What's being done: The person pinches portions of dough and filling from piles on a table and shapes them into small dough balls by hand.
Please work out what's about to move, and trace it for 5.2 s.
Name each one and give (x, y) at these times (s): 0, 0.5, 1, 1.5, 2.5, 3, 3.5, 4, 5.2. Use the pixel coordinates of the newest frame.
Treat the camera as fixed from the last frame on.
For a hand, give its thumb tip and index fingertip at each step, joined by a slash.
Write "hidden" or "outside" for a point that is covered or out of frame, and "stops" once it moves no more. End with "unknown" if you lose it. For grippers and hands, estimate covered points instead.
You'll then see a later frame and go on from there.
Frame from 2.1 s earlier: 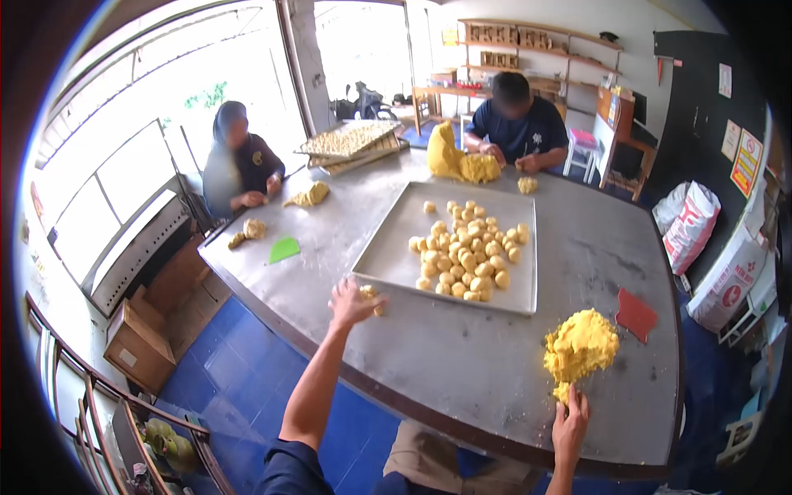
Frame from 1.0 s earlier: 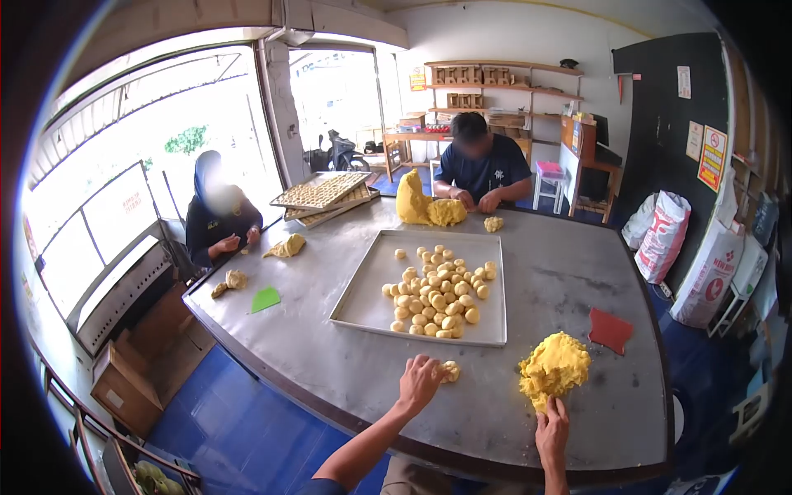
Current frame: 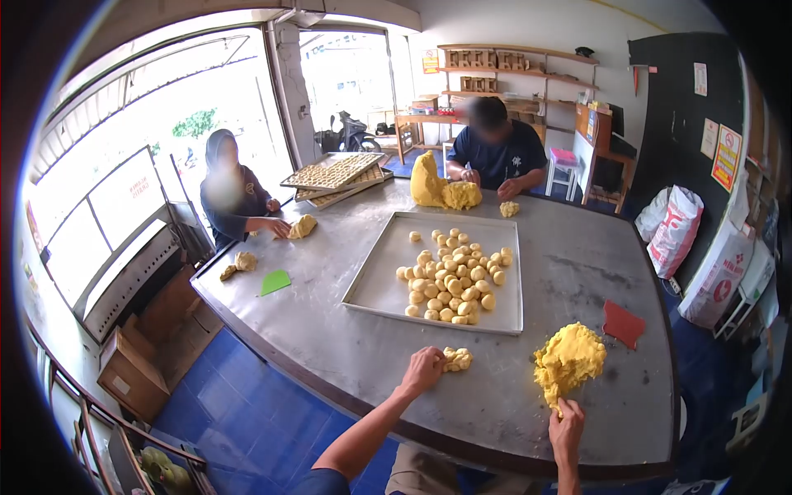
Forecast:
yellow filling portion: (556, 407) (557, 412) (567, 410) (547, 409) (500, 406) hidden hidden hidden hidden
left hand: (445, 357)/(441, 356) (480, 403)/(479, 391) (507, 375)/(501, 365) (482, 396)/(481, 386) (501, 410)/(501, 400) (507, 420)/(504, 407) (510, 415)/(506, 408) (502, 402)/(502, 389) (494, 383)/(495, 375)
right hand: (555, 413)/(562, 398) (560, 427)/(566, 407) (570, 415)/(573, 401) (557, 438)/(556, 417) (507, 410)/(506, 398) (502, 412)/(511, 387) (515, 408)/(518, 387) (571, 402)/(578, 391) (557, 409)/(568, 392)

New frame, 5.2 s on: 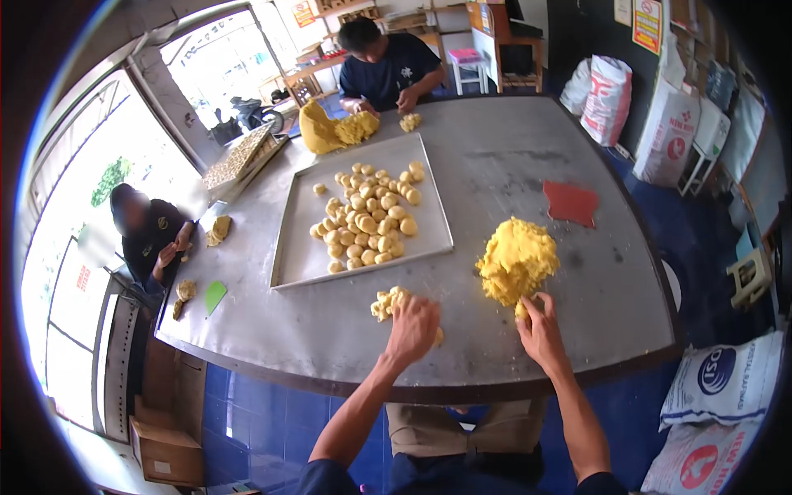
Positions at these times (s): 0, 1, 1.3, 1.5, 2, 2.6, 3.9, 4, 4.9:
small pale dough ball: hidden hidden hidden hidden (409, 343) (440, 345) (430, 339) (438, 341) (462, 349)
yellow filling portion: (522, 311) (523, 311) (515, 313) (512, 314) (516, 314) (537, 312) (475, 351) (498, 337) hidden
left hand: (437, 316)/(435, 306) (379, 302)/(374, 299) (373, 291)/(375, 296) (385, 302)/(381, 297) (415, 348)/(415, 331) (459, 305)/(446, 292) (430, 335)/(429, 329) (437, 335)/(438, 331) (472, 352)/(467, 336)
right hand: (521, 321)/(528, 299) (528, 323)/(533, 297) (520, 322)/(518, 305) (520, 322)/(514, 310) (533, 330)/(528, 309) (547, 322)/(541, 303) (487, 369)/(473, 349) (505, 357)/(492, 336) (464, 353)/(459, 343)

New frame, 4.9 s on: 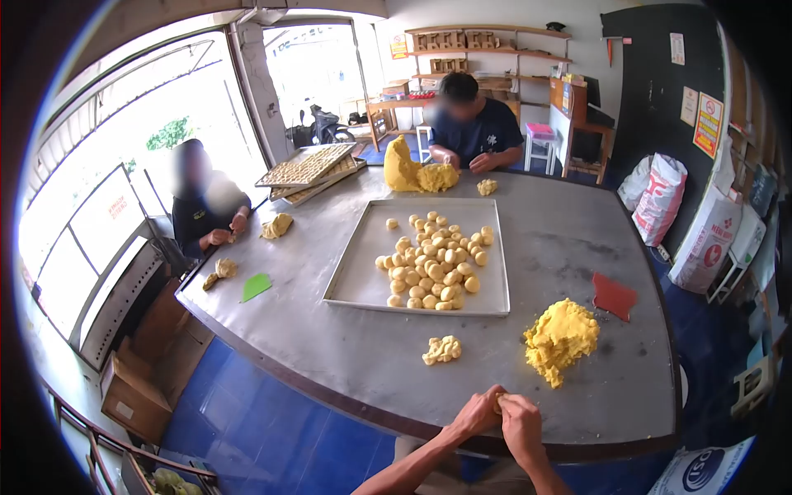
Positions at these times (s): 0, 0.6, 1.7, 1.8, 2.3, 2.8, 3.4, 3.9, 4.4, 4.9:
small pale dough ball: (499, 402) hidden hidden hidden (483, 391) hidden hidden hidden hidden hidden
left hand: (505, 408)/(504, 393) (510, 395)/(505, 399) (501, 389)/(502, 382) (496, 388)/(496, 380) (504, 349)/(499, 349) (437, 340)/(451, 317) (434, 343)/(429, 341) (458, 383)/(466, 374) (494, 368)/(488, 353) (485, 370)/(482, 365)
right hand: (502, 405)/(501, 396) (559, 360)/(576, 334) (550, 388)/(562, 366) (551, 395)/(559, 371) (554, 382)/(559, 360) (550, 386)/(569, 364) (570, 384)/(575, 362) (562, 393)/(571, 371) (565, 392)/(564, 377) (571, 396)/(573, 379)

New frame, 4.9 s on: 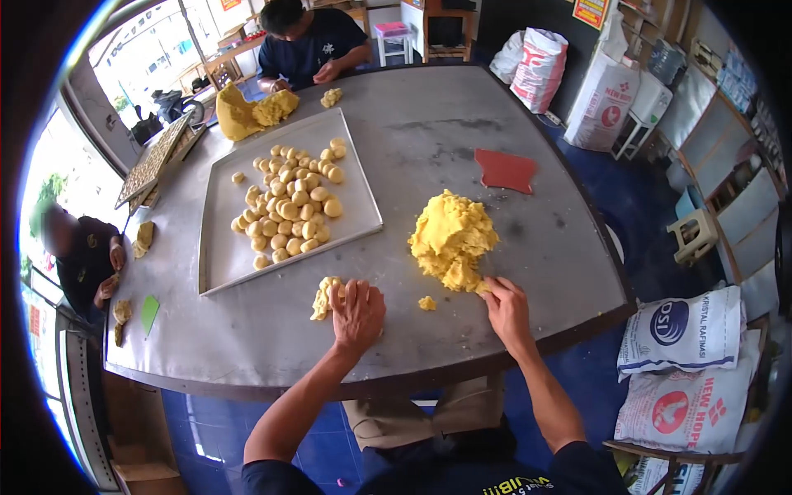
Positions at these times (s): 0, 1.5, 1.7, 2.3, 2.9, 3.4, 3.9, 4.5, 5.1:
small pale dough ball: (377, 333) hidden (402, 334) hidden hidden (374, 332) (373, 344) hidden hidden
left hand: (380, 301)/(373, 296) (416, 336)/(407, 322) (418, 337)/(412, 323) (400, 311)/(403, 321) (394, 329)/(392, 324) (358, 286)/(357, 286) (371, 351)/(374, 340) (322, 311)/(314, 301) (319, 298)/(314, 298)
right hand: (490, 297)/(485, 278) (410, 339)/(403, 328) (410, 340)/(398, 325) (461, 276)/(462, 259) (460, 300)/(470, 276) (468, 287)/(470, 270) (458, 296)/(470, 267) (488, 299)/(486, 278) (484, 295)/(482, 288)

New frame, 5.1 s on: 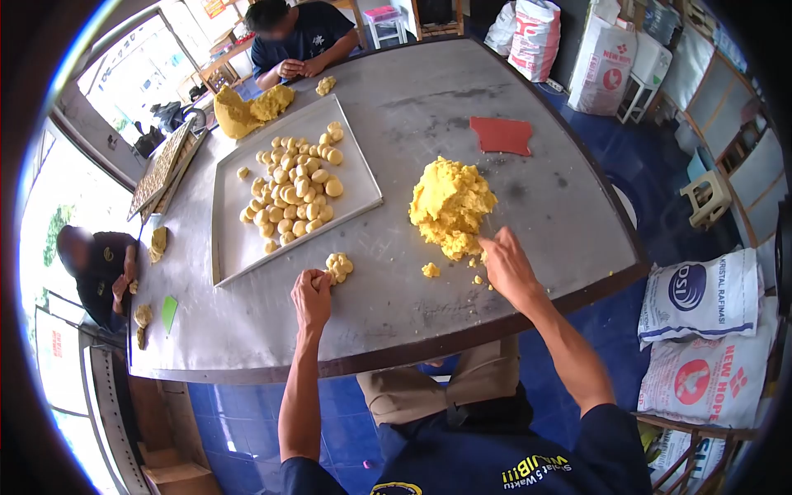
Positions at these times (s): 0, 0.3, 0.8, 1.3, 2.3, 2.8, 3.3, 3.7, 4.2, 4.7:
small pale dough ball: hidden hidden hidden (375, 309) (378, 309) (392, 308) (406, 307) stops
yellow filling portion: hidden (470, 259) (493, 279) (481, 246) (447, 273) (427, 288) (409, 305) hidden hidden hidden
left hand: (325, 274)/(321, 275) (327, 302)/(332, 286) (378, 311)/(369, 303) (387, 268)/(372, 257) (370, 310)/(365, 302) (412, 289)/(420, 286) (421, 305)/(408, 295) (421, 308)/(411, 299) (428, 312)/(417, 297) (430, 310)/(418, 296)
right hand: (486, 258)/(483, 251) (475, 263)/(473, 259) (498, 287)/(494, 265) (486, 247)/(481, 232) (432, 328)/(408, 317) (438, 298)/(427, 279) (418, 308)/(410, 298) (417, 314)/(405, 305) (413, 310)/(401, 286) (412, 299)/(403, 282)

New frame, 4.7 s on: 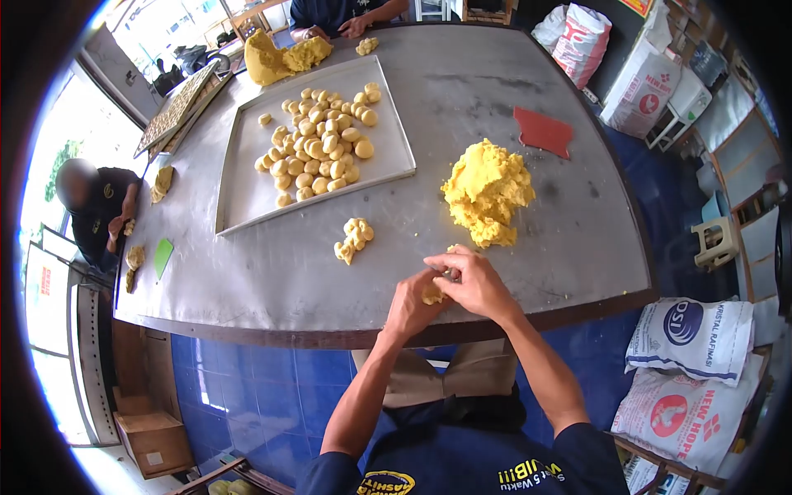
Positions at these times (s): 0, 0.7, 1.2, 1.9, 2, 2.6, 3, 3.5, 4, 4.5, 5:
small pale dough ball: (432, 293) (425, 285) (427, 293) (413, 287) (411, 286) (401, 280) (401, 280) hidden hidden hidden hidden
left hand: (451, 295)/(440, 279) (453, 290)/(435, 276) (446, 297)/(439, 283) (414, 277)/(413, 279) (422, 280)/(420, 278) (381, 230)/(383, 239) (391, 257)/(390, 244) (338, 265)/(344, 245) (341, 237)/(339, 236) (337, 276)/(347, 263) (417, 292)/(402, 274)
right hand: (437, 281)/(430, 261) (513, 245)/(510, 234) (435, 286)/(429, 257) (496, 256)/(499, 236) (492, 254)/(495, 232) (500, 247)/(502, 227) (493, 252)/(503, 219) (499, 247)/(493, 227) (505, 253)/(505, 232) (513, 268)/(510, 242) (513, 251)/(506, 237)

